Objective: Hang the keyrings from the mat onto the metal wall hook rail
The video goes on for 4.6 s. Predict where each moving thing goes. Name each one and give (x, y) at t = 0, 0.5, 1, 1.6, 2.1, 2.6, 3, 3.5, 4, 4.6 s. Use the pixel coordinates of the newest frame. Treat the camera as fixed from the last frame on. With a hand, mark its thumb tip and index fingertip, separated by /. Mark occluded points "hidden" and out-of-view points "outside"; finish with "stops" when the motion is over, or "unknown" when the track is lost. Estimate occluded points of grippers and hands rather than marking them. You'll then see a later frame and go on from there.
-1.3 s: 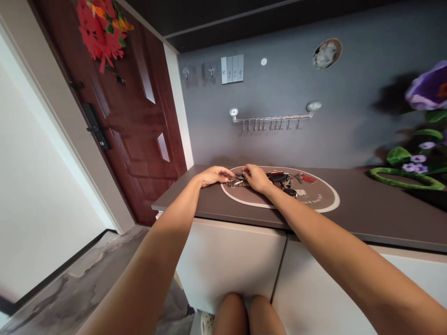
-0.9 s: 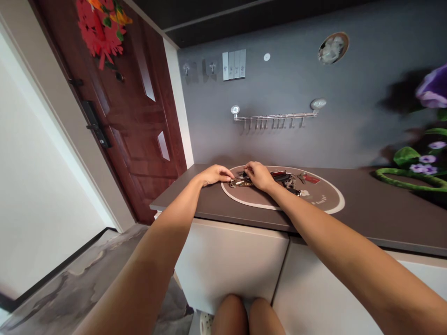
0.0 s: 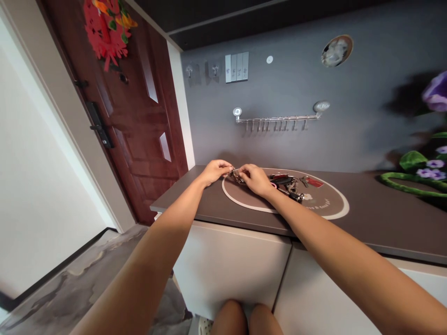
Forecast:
keyring with brown leather strap: (236, 177) (236, 172) (237, 175) (246, 170) (245, 142) (243, 143) (243, 146) (247, 147) stops
left hand: (234, 168)/(233, 168) (233, 164)/(232, 164) (236, 166)/(235, 166) (242, 151)/(242, 152) (237, 153)/(238, 158) (237, 159)/(238, 164) (238, 159)/(238, 164) (240, 162)/(240, 166) (249, 179)/(249, 178) (252, 191)/(250, 187)
right hand: (241, 173)/(239, 174) (241, 167)/(236, 169) (240, 168)/(239, 169) (247, 152)/(247, 155) (251, 127)/(252, 132) (250, 129)/(250, 131) (249, 133)/(249, 134) (251, 139)/(250, 138) (253, 162)/(252, 160) (259, 179)/(254, 179)

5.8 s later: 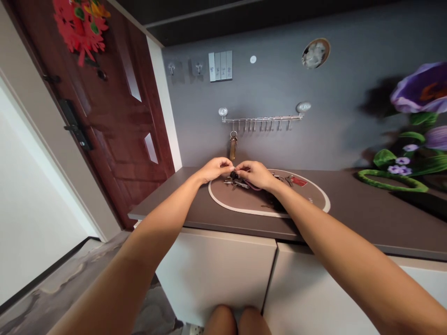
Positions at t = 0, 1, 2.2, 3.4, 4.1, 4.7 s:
small keyring with black key: (234, 174) (236, 171) (239, 136) stops
left hand: (235, 168)/(232, 168) (236, 164)/(234, 164) (233, 173)/(233, 176) (231, 172)/(231, 175) (232, 184)/(232, 181) (232, 182)/(230, 183)
right hand: (238, 172)/(235, 172) (238, 164)/(239, 167) (243, 130)/(242, 130) (242, 136)/(241, 136) (240, 161)/(241, 161) (241, 176)/(239, 176)

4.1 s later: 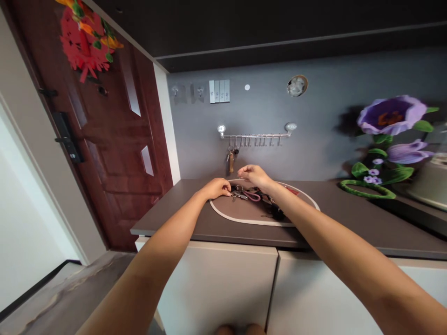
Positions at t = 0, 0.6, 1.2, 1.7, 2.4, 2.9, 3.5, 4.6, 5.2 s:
keyring with silver keys: (236, 195) (236, 195) (232, 185) (232, 179) (234, 180) (235, 178) (239, 178) (243, 152) (242, 152)
left hand: (231, 195)/(231, 193) (230, 193)/(229, 194) (228, 178)/(227, 181) (228, 170)/(226, 172) (231, 171)/(228, 173) (231, 176)/(231, 172) (236, 184)/(237, 180) (234, 184)/(235, 188) (234, 184)/(235, 188)
right hand: (239, 174)/(239, 174) (239, 188)/(237, 188) (239, 185)/(236, 184) (237, 176)/(234, 175) (236, 176)/(236, 178) (238, 173)/(240, 174) (240, 172)/(242, 174) (246, 143)/(246, 144) (245, 144)/(244, 143)

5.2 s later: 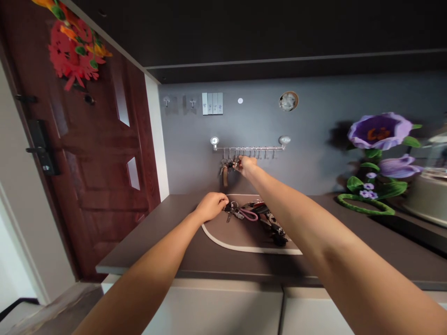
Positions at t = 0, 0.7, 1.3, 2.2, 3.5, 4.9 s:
keyring with black-headed keys: (229, 207) (229, 207) (229, 207) (228, 208) (228, 198) (232, 195)
left hand: (227, 200)/(229, 205) (225, 200)/(226, 204) (224, 201)/(226, 200) (225, 209)/(225, 206) (229, 194)/(225, 192) (228, 192)/(228, 191)

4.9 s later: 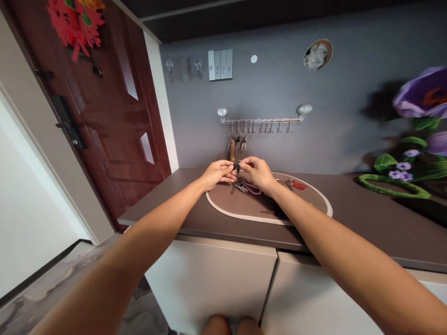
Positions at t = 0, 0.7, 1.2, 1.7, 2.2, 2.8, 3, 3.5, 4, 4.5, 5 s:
keyring with black-headed keys: (237, 168) (248, 159) (252, 136) (249, 137) stops
keyring with pink loop strap: (250, 188) (250, 188) (250, 188) (250, 188) (250, 188) (250, 188) (250, 188) (250, 188) (245, 187) (245, 186) (241, 182)
left hand: (234, 166)/(235, 165) (235, 175)/(237, 178) (233, 175)/(236, 179) (233, 175)/(236, 179) (233, 175)/(235, 179) (232, 174)/(235, 177) (232, 175)/(235, 176) (233, 183)/(234, 182) (231, 183)/(232, 185) (228, 175)/(229, 180) (228, 169)/(229, 172)
right hand: (240, 163)/(240, 165) (250, 154)/(251, 156) (256, 134)/(254, 131) (253, 134)/(253, 132) (253, 138)/(252, 136) (256, 145)/(255, 142) (252, 152)/(252, 148) (245, 175)/(243, 172) (243, 178)/(240, 176) stops

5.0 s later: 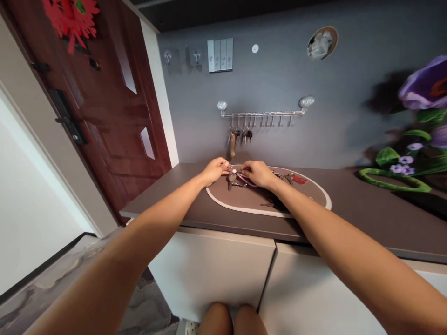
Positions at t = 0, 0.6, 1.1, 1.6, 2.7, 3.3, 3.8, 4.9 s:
keyring with pink loop strap: (240, 176) (236, 171) (235, 166) (234, 167) (237, 168) (245, 160) (254, 139) (250, 140)
left hand: (228, 163)/(229, 166) (226, 153)/(227, 156) (227, 151)/(228, 153) (225, 149)/(228, 151) (232, 159)/(234, 161) (236, 166)/(236, 170) (239, 169)/(238, 174) (239, 172)/(240, 175)
right hand: (242, 172)/(239, 171) (236, 164)/(232, 162) (231, 165)/(230, 161) (235, 163)/(229, 161) (244, 151)/(242, 155) (253, 145)/(252, 148) (263, 124)/(262, 125) (260, 132)/(258, 132)

